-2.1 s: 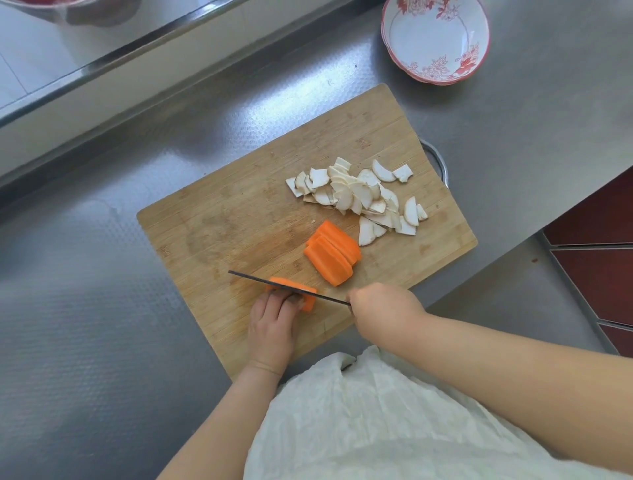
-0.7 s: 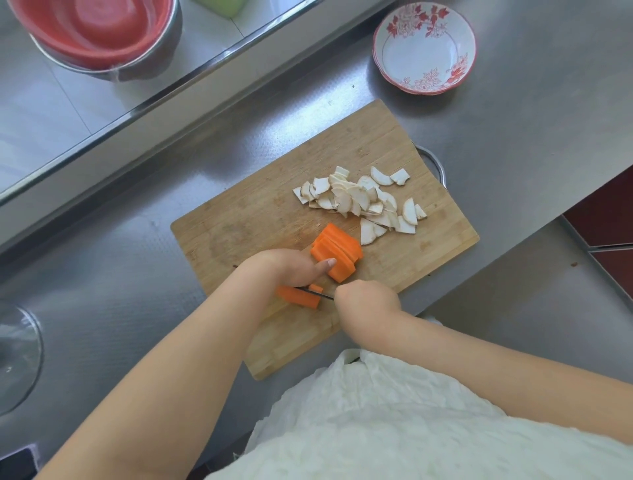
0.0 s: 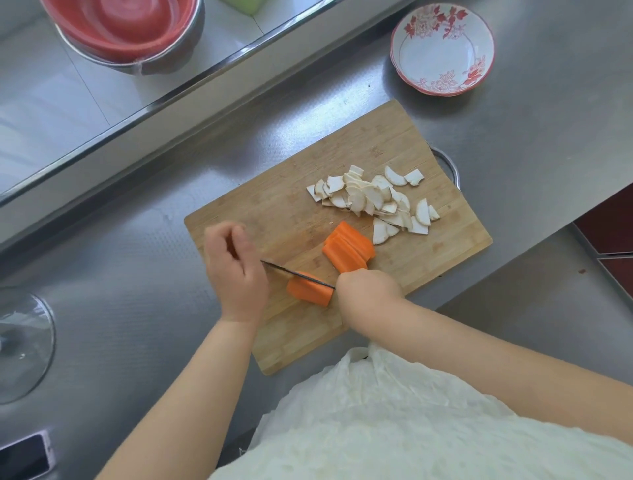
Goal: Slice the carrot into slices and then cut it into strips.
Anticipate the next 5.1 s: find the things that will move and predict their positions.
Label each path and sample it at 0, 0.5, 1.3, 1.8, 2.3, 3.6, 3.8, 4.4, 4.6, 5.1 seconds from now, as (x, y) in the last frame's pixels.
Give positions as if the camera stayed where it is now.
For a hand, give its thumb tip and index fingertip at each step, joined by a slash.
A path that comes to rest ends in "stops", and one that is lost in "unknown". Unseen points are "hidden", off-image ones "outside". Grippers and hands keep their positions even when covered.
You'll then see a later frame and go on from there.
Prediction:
dark steel cleaver: (289, 272) (297, 283) (302, 286) (294, 282) (300, 284) (289, 275) (286, 283) (292, 291) (291, 289) (292, 285)
left hand: (243, 223)/(253, 224) (309, 294)/(306, 294) (311, 292)/(308, 294) (307, 297)/(310, 296) (308, 298)/(310, 296) (263, 286)/(268, 295) (303, 301)/(302, 309) stops
right hand: (361, 294)/(349, 294) (355, 297)/(354, 302) (363, 299)/(357, 304) (367, 298)/(356, 300) (366, 301)/(358, 305) (351, 292)/(345, 297) (346, 295)/(346, 303) (358, 307)/(350, 309) (360, 307)/(350, 310) (358, 302)/(349, 305)

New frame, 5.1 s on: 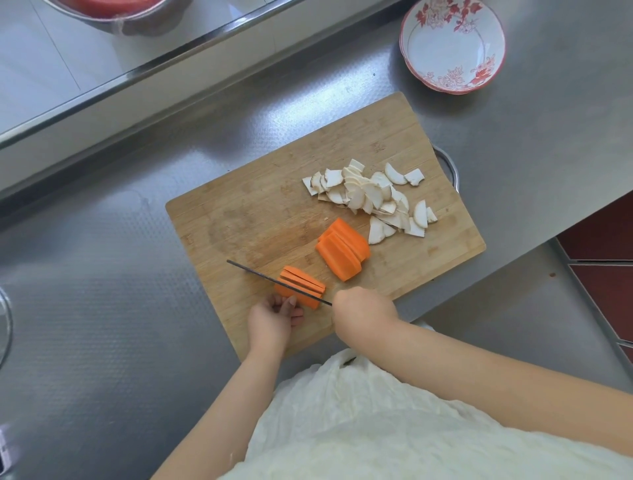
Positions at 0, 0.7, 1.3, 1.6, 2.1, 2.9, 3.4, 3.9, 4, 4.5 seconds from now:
dark steel cleaver: (284, 284) (314, 296) (306, 291) (274, 276) (294, 279) (290, 290) (287, 291) (291, 294) (289, 292) (283, 295)
small orange carrot portion: (301, 286) (311, 299) (311, 299) (311, 299) (311, 299) (304, 288) stops
left hand: (292, 297)/(293, 305) (324, 264)/(307, 286) (340, 248)/(322, 265) (217, 276)/(229, 277) (290, 300)/(292, 305) stops
right hand: (353, 305)/(343, 307) (355, 308)/(346, 311) (346, 306)/(335, 301) (340, 300)/(332, 297) (339, 303)/(348, 310) (346, 314)/(346, 318) (352, 317)/(346, 319) (358, 320)/(350, 323) (358, 319)/(349, 323) (352, 319)/(344, 321)

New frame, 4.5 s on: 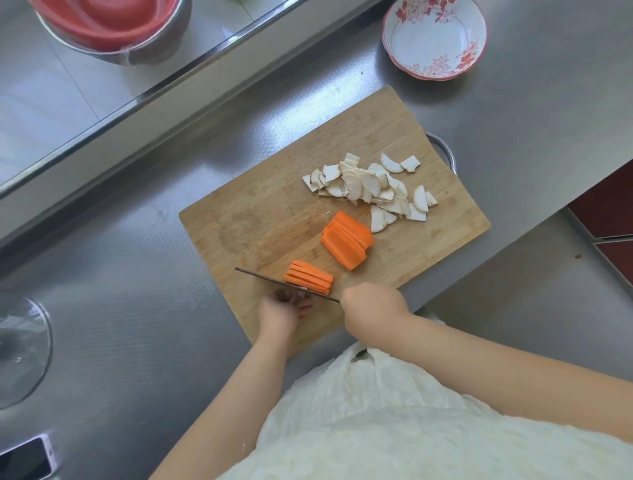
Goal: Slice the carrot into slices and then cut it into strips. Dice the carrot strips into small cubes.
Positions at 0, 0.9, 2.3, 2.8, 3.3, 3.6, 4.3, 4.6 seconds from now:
dark steel cleaver: (291, 286) (296, 292) (318, 256) (316, 259) (317, 262) (318, 261) (308, 266) (308, 265)
left hand: (298, 293)/(302, 294) (223, 191)/(235, 195) (313, 280)/(289, 257) (308, 278)/(300, 268) (308, 274)/(301, 270) (307, 279)/(298, 271) (306, 273)/(304, 275) (307, 273)/(303, 276)
right hand: (359, 303)/(353, 307) (367, 305)/(360, 307) (358, 281)/(367, 292) (361, 281)/(370, 292) (366, 280)/(375, 291) (365, 279)/(376, 291) (372, 286)/(370, 294) (376, 285)/(368, 292)

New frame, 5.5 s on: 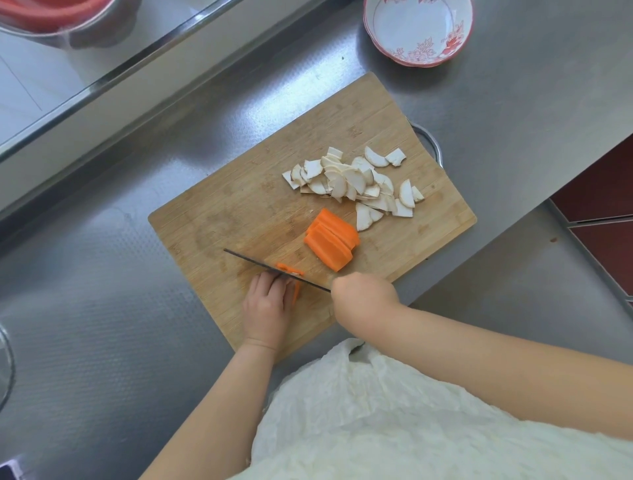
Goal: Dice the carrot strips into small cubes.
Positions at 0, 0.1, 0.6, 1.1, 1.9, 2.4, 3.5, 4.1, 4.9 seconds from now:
dark steel cleaver: (281, 272) (283, 271) (289, 261) (278, 276) (280, 273) (277, 275) (277, 283) (280, 263) (271, 285)
small orange carrot portion: (294, 282) (295, 282) (291, 283) (292, 288) (292, 287) (291, 292) stops
left hand: (289, 278)/(284, 282) (290, 277)/(284, 282) (289, 282)/(286, 285) (286, 282)/(282, 286) (287, 285)/(285, 288) (285, 284)/(282, 286) (285, 291)/(281, 291) (285, 291)/(283, 294) (282, 294)/(280, 297)
right hand: (356, 294)/(346, 298) (351, 293)/(346, 301) (338, 282)/(345, 289) (352, 298)/(343, 302) (343, 294)/(340, 301) (345, 296)/(338, 302) (344, 305)/(339, 309) (322, 292)/(332, 298) (344, 308)/(334, 314)

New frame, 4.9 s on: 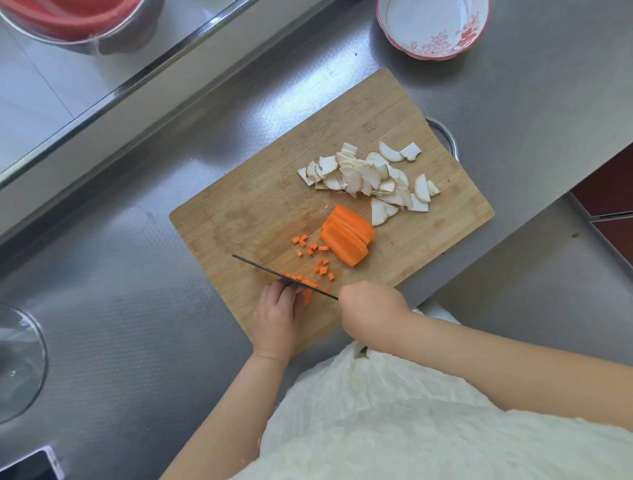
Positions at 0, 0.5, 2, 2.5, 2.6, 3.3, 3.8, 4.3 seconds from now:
dark steel cleaver: (289, 279) (301, 257) (292, 281) (285, 285) (284, 286) (290, 282) (286, 290) (294, 270)
small orange carrot portion: (307, 288) (307, 293) (307, 297) (307, 296) (307, 296) (306, 297) (311, 288) (306, 302)
left hand: (300, 289)/(296, 292) (302, 291)/(298, 292) (300, 297)/(296, 296) (298, 296)/(294, 296) (298, 296)/(293, 296) (299, 302)/(296, 299) stops
right hand: (361, 302)/(351, 308) (336, 289)/(350, 296) (337, 303)/(350, 311) (357, 311)/(352, 320) (356, 311)/(352, 320) (339, 304)/(349, 312) (356, 316)/(350, 324) (328, 301)/(344, 309)

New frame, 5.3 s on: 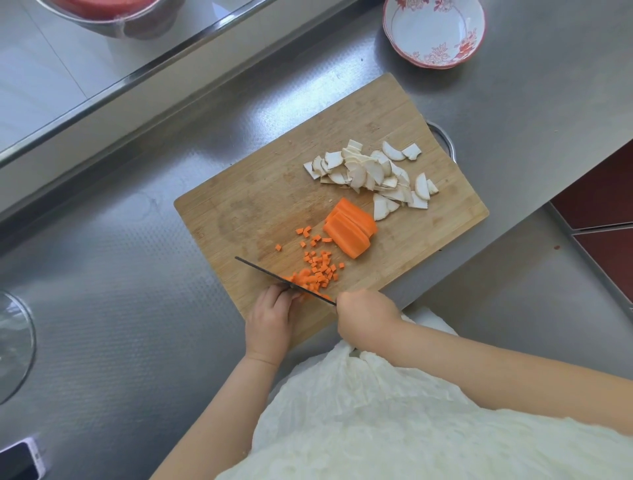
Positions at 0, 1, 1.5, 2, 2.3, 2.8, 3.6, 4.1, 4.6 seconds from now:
dark steel cleaver: (288, 283) (289, 281) (297, 261) (289, 280) (287, 284) (277, 284) (283, 298) (316, 243) (327, 256)
small orange carrot portion: (313, 277) (315, 271) (323, 262) (314, 270) (314, 271) (315, 271) (311, 272) (332, 236) (344, 254)
left hand: (298, 296)/(293, 294) (293, 295)/(291, 294) (294, 295)/(294, 297) (291, 296)/(291, 296) (288, 298)/(287, 299) (288, 298)/(284, 299) (250, 296)/(255, 296) (251, 223)/(251, 214) (353, 230)/(363, 212)
right hand: (357, 309)/(349, 316) (343, 308)/(346, 316) (328, 294)/(342, 304) (330, 305)/(345, 317) (331, 307)/(343, 318) (340, 311)/(340, 322) (322, 318)/(341, 329) (349, 271)/(359, 279) (354, 272)/(360, 284)

